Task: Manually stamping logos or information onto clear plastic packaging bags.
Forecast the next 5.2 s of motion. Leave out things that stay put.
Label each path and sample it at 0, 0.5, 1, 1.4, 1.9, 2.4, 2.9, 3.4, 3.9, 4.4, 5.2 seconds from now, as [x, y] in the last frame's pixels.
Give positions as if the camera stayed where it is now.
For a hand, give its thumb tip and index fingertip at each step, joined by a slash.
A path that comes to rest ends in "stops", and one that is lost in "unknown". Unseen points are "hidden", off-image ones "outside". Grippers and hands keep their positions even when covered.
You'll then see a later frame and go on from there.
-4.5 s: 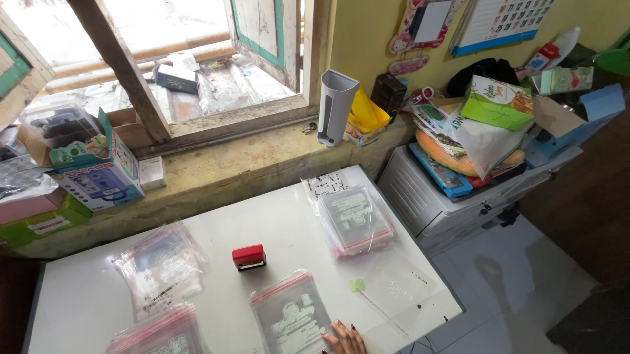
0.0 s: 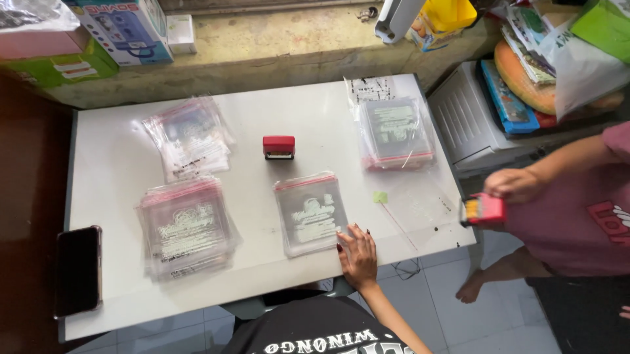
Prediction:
red self-inking stamp: [279, 148] [279, 148] [279, 148] [279, 148] [279, 148] [279, 148] [279, 148] [284, 159] [462, 173] [466, 178] [466, 178]
red self-inking stamp: [482, 209] [482, 209] [450, 192] [462, 194] [354, 201] [284, 227] [280, 226] [270, 234] [266, 235] [298, 230] [266, 227]
right hand: [340, 248]/[340, 233] [438, 215]/[467, 211] [463, 181]/[484, 184] [485, 187]/[506, 179] [373, 206]/[364, 185] [298, 223]/[290, 203] [325, 198]/[297, 195] [287, 166]/[285, 140] [456, 174]/[467, 162] [407, 189]/[416, 164] [334, 205]/[341, 181]

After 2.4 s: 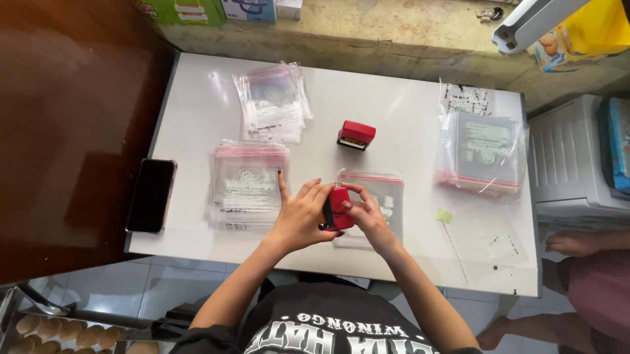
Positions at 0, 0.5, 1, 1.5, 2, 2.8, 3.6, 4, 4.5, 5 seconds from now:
red self-inking stamp: [356, 135] [356, 135] [352, 139] [537, 215] [529, 218] stops
red self-inking stamp: [337, 208] [336, 206] [324, 211] [318, 210] [354, 217] [322, 203] [271, 194] [285, 210] [321, 209] [392, 201]
stack of clear printed plastic bags: [372, 207] [372, 207] [372, 207] [372, 207] [372, 207] [370, 203] [311, 209] [318, 199] stops
left hand: [341, 234]/[330, 182] [343, 235]/[331, 184] [335, 237]/[319, 187] [328, 235]/[310, 188] [361, 244]/[346, 189] [296, 190]/[348, 195] [250, 179]/[304, 186] [279, 207]/[318, 199] [327, 235]/[321, 186] [295, 215]/[298, 190]
right hand: [349, 209]/[345, 186] [385, 193]/[355, 180] [351, 147]/[359, 120] [530, 214]/[550, 205] [474, 213]/[494, 190] [384, 201]/[400, 180] [326, 188]/[329, 167] [312, 187]/[305, 169] [328, 211]/[336, 193] [408, 200]/[411, 196]

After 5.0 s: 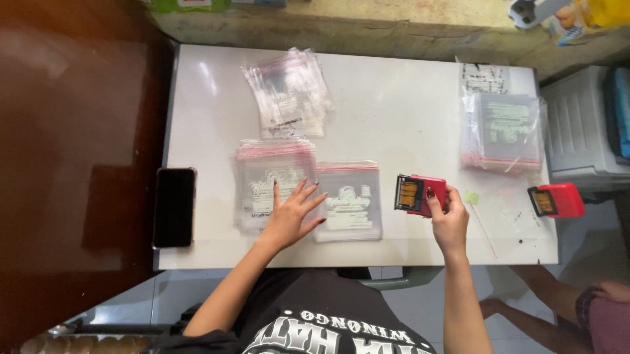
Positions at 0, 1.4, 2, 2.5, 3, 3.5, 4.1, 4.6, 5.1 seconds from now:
red self-inking stamp: [421, 196] [531, 206] [504, 210] [505, 210] [511, 221] [501, 224] [496, 225] [572, 226] [524, 219]
left hand: [322, 218]/[323, 192] [317, 215]/[307, 210] [319, 214]/[306, 209] [316, 206]/[308, 203] [313, 205]/[307, 203] [309, 204]/[305, 203] [307, 202]/[304, 202] [307, 203]/[309, 196] [316, 208]/[320, 199]
right hand: [436, 193]/[438, 188] [538, 214]/[557, 200] [496, 211]/[533, 193] [521, 224]/[519, 190] [526, 232]/[526, 214] [523, 233]/[513, 215] [489, 220]/[496, 220] [587, 220]/[584, 224] [537, 205]/[543, 211]

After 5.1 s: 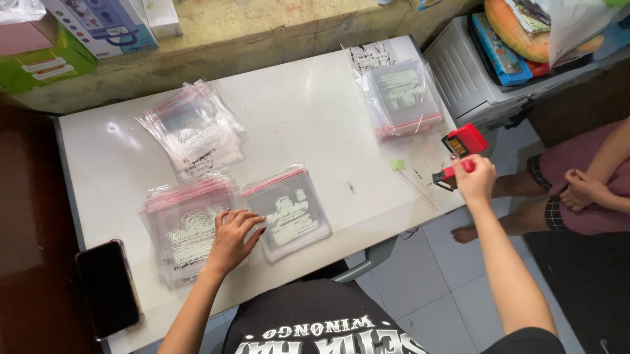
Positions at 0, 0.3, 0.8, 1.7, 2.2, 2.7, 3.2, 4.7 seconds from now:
red self-inking stamp: [453, 173] [439, 171] [450, 186] [483, 176] [319, 208] [305, 218] [301, 223] [334, 208]
left hand: [261, 231]/[262, 220] [258, 233]/[259, 223] [251, 228]/[253, 219] [269, 242]/[270, 221] [317, 240]/[308, 203] [298, 233]/[294, 214] [276, 231]/[274, 200] [268, 215]/[266, 206]
right hand: [458, 157]/[466, 161] [433, 163]/[453, 154] [454, 180]/[472, 169] [486, 167]/[497, 167] [322, 208]/[330, 192] [309, 237]/[322, 192] [313, 231]/[300, 211] [332, 203]/[339, 200]

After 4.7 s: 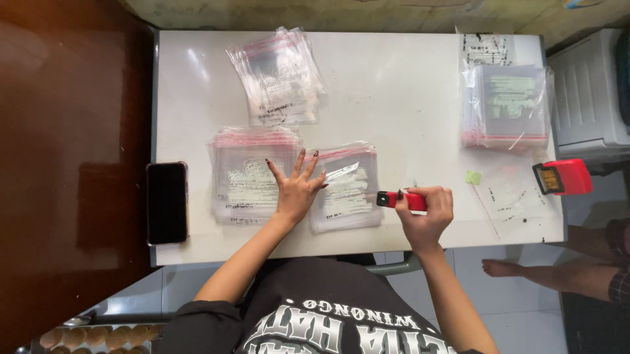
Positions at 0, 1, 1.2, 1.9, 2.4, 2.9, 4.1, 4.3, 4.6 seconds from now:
red self-inking stamp: [402, 201] [378, 223] [383, 228] [399, 211] [400, 220] [395, 222] [405, 223] [403, 219] [403, 212]
single clear printed plastic bag: [344, 187] [316, 188] [265, 190] [262, 185] [258, 179] stops
left hand: [324, 185]/[325, 176] [287, 178]/[285, 155] [249, 176]/[244, 153] [254, 173]/[248, 152] [317, 200]/[304, 186] [321, 200]/[309, 184] [330, 229]/[314, 195] [335, 222]/[318, 193] [335, 221]/[317, 191]
right hand: [401, 194]/[410, 194] [359, 200]/[356, 200] [362, 205]/[359, 203] [397, 193]/[401, 192] [386, 192]/[393, 192] [378, 194]/[387, 189] [391, 194]/[393, 188] [395, 189]/[399, 180] [399, 184]/[405, 175]

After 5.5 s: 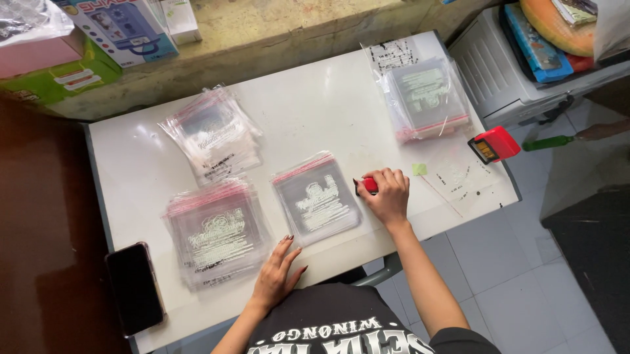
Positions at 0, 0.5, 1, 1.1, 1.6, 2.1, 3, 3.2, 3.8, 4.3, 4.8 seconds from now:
red self-inking stamp: [371, 185] [371, 185] [378, 190] [378, 190] [378, 190] [378, 190] [356, 204] [331, 220] [340, 231] [330, 226] [325, 219]
left hand: [302, 268]/[298, 249] [302, 268]/[298, 248] [301, 269]/[297, 250] [301, 268]/[297, 250] [301, 268]/[297, 250] [303, 269]/[298, 251] [301, 215]/[299, 193] [298, 214]/[297, 197] [301, 234]/[297, 211] [310, 238]/[319, 210] [301, 209]/[303, 189]
right hand: [359, 183]/[367, 179] [356, 187]/[366, 175] [380, 183]/[360, 177] [390, 183]/[353, 175] [372, 203]/[343, 185] [362, 243]/[370, 225] [348, 203]/[357, 193] [346, 209]/[341, 202] [369, 200]/[345, 206] [362, 207]/[323, 216] [331, 217]/[335, 206]

